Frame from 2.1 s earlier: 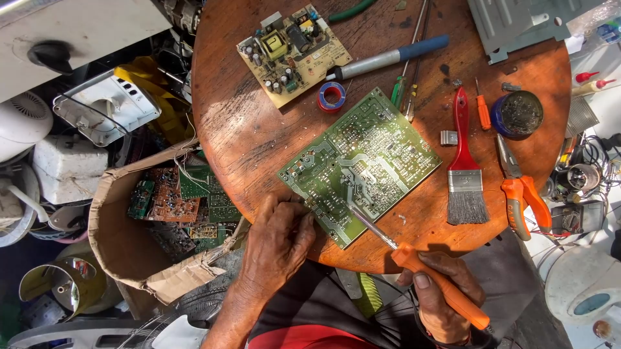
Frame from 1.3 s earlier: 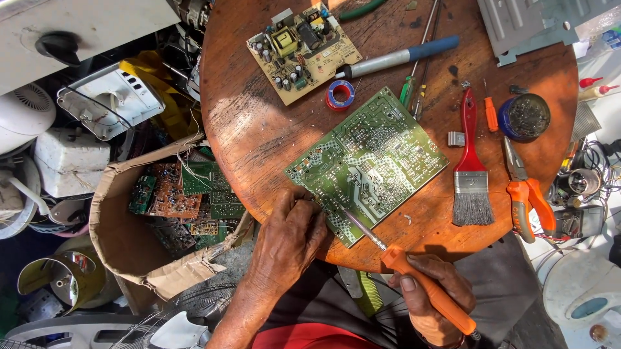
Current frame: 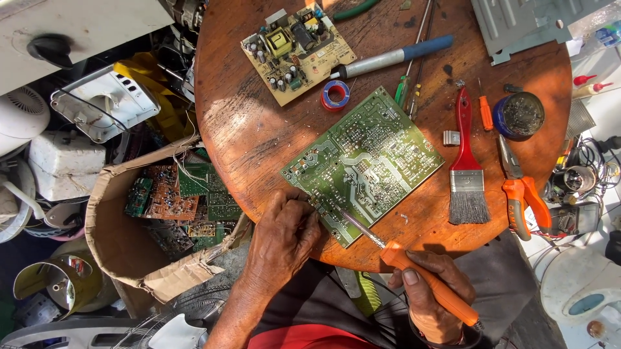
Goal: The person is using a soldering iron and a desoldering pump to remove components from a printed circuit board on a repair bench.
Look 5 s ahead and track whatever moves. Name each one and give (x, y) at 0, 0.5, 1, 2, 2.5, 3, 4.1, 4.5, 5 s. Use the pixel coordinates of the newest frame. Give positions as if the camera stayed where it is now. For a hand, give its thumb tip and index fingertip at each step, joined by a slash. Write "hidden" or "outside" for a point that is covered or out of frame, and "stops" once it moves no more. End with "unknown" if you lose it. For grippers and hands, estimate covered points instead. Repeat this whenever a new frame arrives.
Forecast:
orange-handled soldering iron: (409, 267) (408, 263) (414, 268) (444, 306) (474, 304) (447, 309) (437, 298) (433, 296) (438, 298)
blue and red solder spool: (336, 94) (336, 94) (333, 94) (292, 115) stops
left hand: (316, 216)/(311, 214) (315, 215)/(311, 214) (300, 209)/(295, 208) (327, 227)/(316, 220) (341, 210)/(331, 206) (326, 190)/(326, 190) stops
right hand: (406, 271)/(408, 258) (409, 268)/(408, 256) (410, 273)/(413, 268) (432, 317)/(450, 308) (471, 316)/(481, 310) (439, 325)/(453, 309) (436, 310)/(444, 294) stops

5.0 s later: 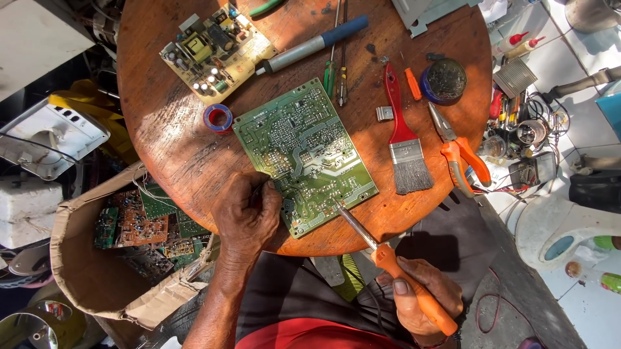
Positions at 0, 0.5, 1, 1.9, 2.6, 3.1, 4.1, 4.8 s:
left hand: (268, 181)/(267, 183) (266, 180)/(265, 186) (266, 181)/(265, 186) (266, 183)/(266, 181) (267, 181)/(266, 179) (312, 222)/(302, 203) (316, 216)/(309, 216) (318, 215)/(310, 220)

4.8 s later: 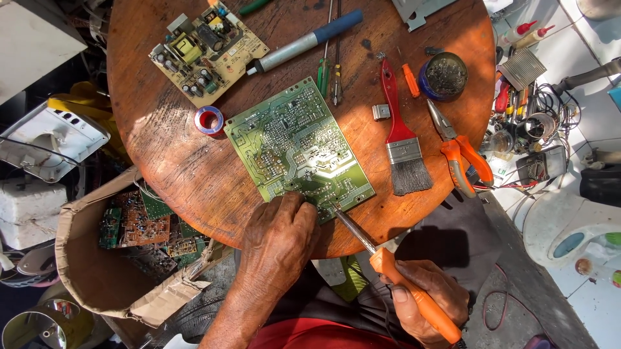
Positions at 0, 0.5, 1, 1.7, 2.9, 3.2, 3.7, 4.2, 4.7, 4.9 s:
left hand: (313, 218)/(304, 223) (311, 221)/(304, 222) (310, 219)/(305, 222) (289, 236)/(283, 230) (272, 255)/(276, 245) (275, 252)/(275, 237) (274, 246)/(272, 247) (274, 238)/(271, 234) (308, 231)/(300, 219) (311, 230)/(305, 221)
right hand: (395, 286)/(401, 266) (394, 289)/(400, 266) (394, 289)/(399, 267) (393, 293)/(399, 268) (388, 290)/(396, 271) (390, 291)/(401, 272) (391, 292)/(400, 272) (399, 294)/(407, 274) (390, 299)/(402, 276) (386, 289)/(387, 297)

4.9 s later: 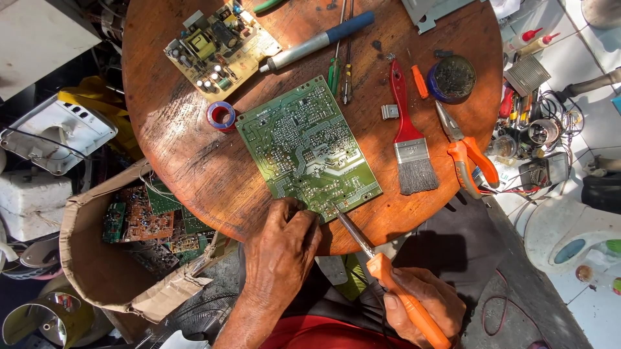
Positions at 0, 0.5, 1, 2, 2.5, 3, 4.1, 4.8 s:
left hand: (318, 227)/(312, 217) (319, 224)/(310, 222) (319, 226)/(309, 225) (319, 223)/(309, 223) (321, 223)/(308, 226) (322, 221)/(308, 228) (321, 223)/(309, 231) (321, 221)/(311, 224)
right hand: (390, 288)/(391, 295) (389, 300)/(401, 275) (387, 277)/(390, 295) (382, 281)/(384, 297) (386, 277)/(385, 295) (386, 284)/(385, 295) (385, 290)/(389, 288) (384, 294)/(389, 278)

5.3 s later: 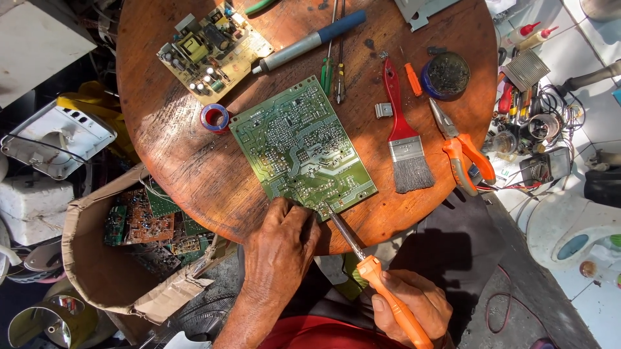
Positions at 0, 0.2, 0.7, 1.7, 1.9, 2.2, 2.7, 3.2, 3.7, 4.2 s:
left hand: (317, 222)/(308, 221) (318, 221)/(308, 224) (318, 221)/(309, 223) (318, 222)/(309, 222) (318, 221)/(309, 223) (317, 223)/(306, 225) (309, 227)/(299, 229) stops
right hand: (381, 294)/(385, 278) (379, 295)/(383, 280) (380, 295)/(385, 278) (382, 294)/(382, 290) (382, 296)/(385, 282) (381, 293)/(385, 280) (377, 277)/(375, 300) (376, 270)/(374, 299) (372, 277)/(373, 300) (376, 293)/(383, 277)

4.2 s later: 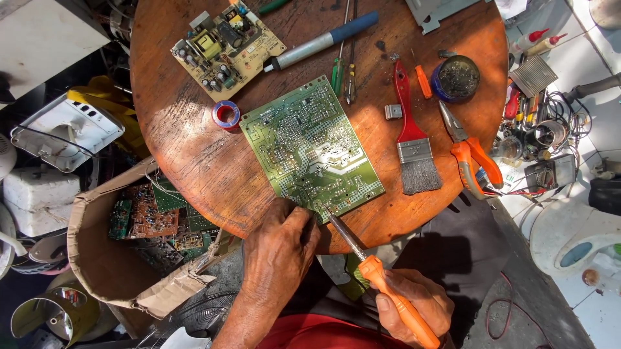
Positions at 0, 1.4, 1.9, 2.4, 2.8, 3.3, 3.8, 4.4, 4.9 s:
right hand: (382, 293)/(388, 278) (381, 294)/(387, 276) (382, 293)/(387, 275) (381, 294)/(387, 276) (380, 296)/(384, 283) (383, 294)/(386, 282) (384, 289)/(378, 301) (382, 297)/(386, 281) (382, 288)/(378, 291)

